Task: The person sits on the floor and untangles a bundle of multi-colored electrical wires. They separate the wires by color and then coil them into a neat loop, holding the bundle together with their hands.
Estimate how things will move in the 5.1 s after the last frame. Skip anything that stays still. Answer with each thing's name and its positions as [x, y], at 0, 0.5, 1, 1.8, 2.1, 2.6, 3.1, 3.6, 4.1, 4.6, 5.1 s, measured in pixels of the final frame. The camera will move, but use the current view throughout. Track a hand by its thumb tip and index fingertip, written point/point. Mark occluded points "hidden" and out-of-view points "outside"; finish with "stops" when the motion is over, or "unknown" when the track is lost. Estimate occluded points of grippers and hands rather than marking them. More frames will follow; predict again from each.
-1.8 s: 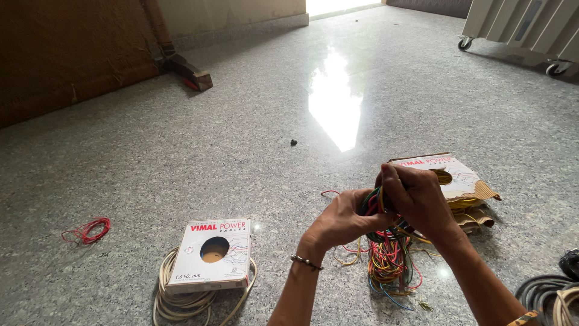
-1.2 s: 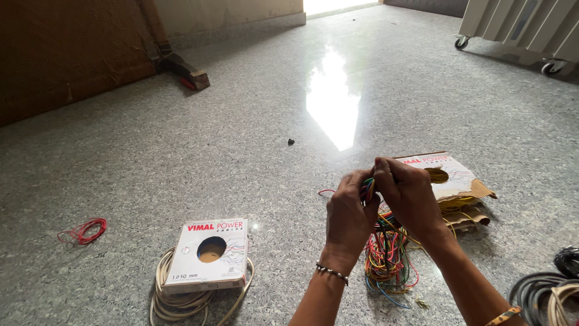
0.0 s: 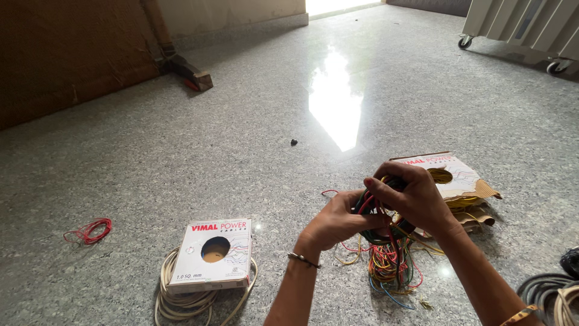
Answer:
coil of multi-colored wires: [384, 210] [381, 199] [377, 210] [380, 207] [380, 206] [380, 207] [379, 203] [383, 199] [394, 187] stops
left hand: [385, 218]/[387, 209] [377, 190]/[371, 179] [372, 211]/[378, 191] [373, 202]/[383, 184] [362, 196]/[362, 190] [353, 200]/[373, 193] [355, 177]/[363, 188] [352, 182]/[355, 195] [355, 190]/[369, 197] [365, 202]/[372, 197] [387, 207]/[387, 191]
right hand: [370, 184]/[373, 187] [365, 180]/[371, 180] [371, 180]/[371, 186] [382, 169]/[381, 179] [376, 174]/[378, 182] [384, 170]/[382, 178] [380, 169]/[378, 177] [372, 174]/[375, 177] [390, 160]/[396, 161] [407, 147]/[404, 161] [399, 152]/[395, 168]

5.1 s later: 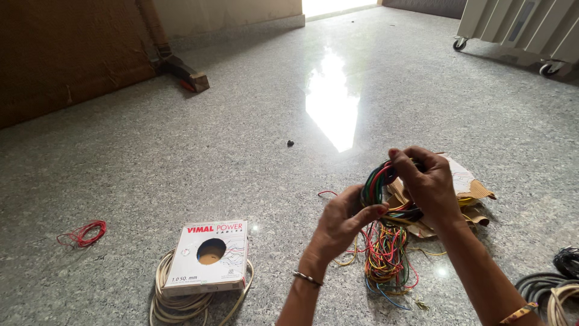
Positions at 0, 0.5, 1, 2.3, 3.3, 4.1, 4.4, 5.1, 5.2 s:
coil of multi-colored wires: [394, 190] [380, 194] [363, 185] [368, 216] [360, 215] [356, 211] [359, 211] [354, 207] [352, 206]
left hand: [383, 208]/[383, 192] [365, 196]/[364, 184] [342, 190]/[347, 182] [352, 197]/[365, 206] [361, 196]/[364, 193] [350, 184]/[354, 186] [351, 182]/[355, 186] [338, 173]/[347, 182] [338, 173]/[348, 182]
right hand: [394, 154]/[391, 170] [378, 164]/[382, 172] [431, 139]/[387, 151] [377, 206]/[366, 199] [385, 179]/[365, 186] [378, 193]/[371, 193] [376, 187]/[366, 186] [359, 205]/[351, 187] [361, 206]/[346, 190]

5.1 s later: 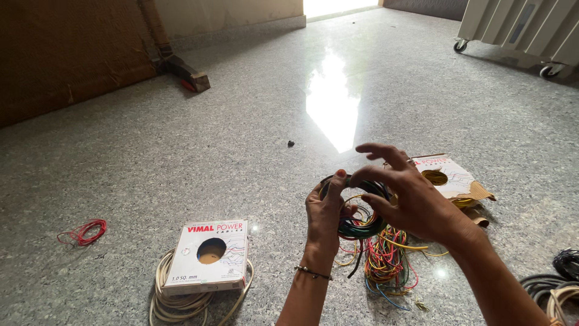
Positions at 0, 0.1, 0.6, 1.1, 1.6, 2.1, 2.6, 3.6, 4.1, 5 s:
coil of multi-colored wires: [355, 207] [352, 206] [356, 213] [373, 212] [366, 212] [358, 206] [355, 204] [351, 208] [354, 211] [367, 211]
left hand: [339, 174]/[348, 183] [338, 173]/[348, 183] [354, 183]/[352, 192] [371, 185]/[372, 187] [359, 181]/[360, 190] [350, 171]/[353, 180] [346, 171]/[349, 181] [337, 174]/[346, 177] [352, 177]/[351, 187] [359, 177]/[369, 179]
right hand: [360, 206]/[352, 187] [362, 207]/[346, 190] [378, 160]/[374, 153] [385, 183]/[379, 179] [378, 176]/[374, 186] [374, 188]/[362, 184] [365, 193]/[359, 155] [357, 200]/[345, 184] [361, 196]/[357, 194] [381, 164]/[373, 169]

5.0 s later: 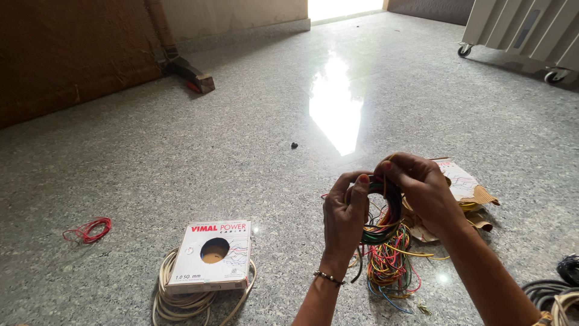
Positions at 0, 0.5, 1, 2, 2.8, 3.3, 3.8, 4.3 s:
coil of multi-colored wires: [373, 210] [375, 219] [373, 214] [512, 245] outside stops
left hand: [364, 178]/[373, 180] [374, 193]/[366, 196] [369, 176]/[365, 183] [496, 244]/[490, 238] outside/[563, 315] [444, 275]/[440, 263] [353, 247]/[350, 238] [357, 247]/[352, 238]
right hand: [386, 166]/[378, 171] [377, 183]/[373, 183] [382, 190]/[375, 202] [527, 211]/[515, 235] outside [461, 240]/[458, 234] [393, 228]/[392, 222] [374, 238]/[392, 226]

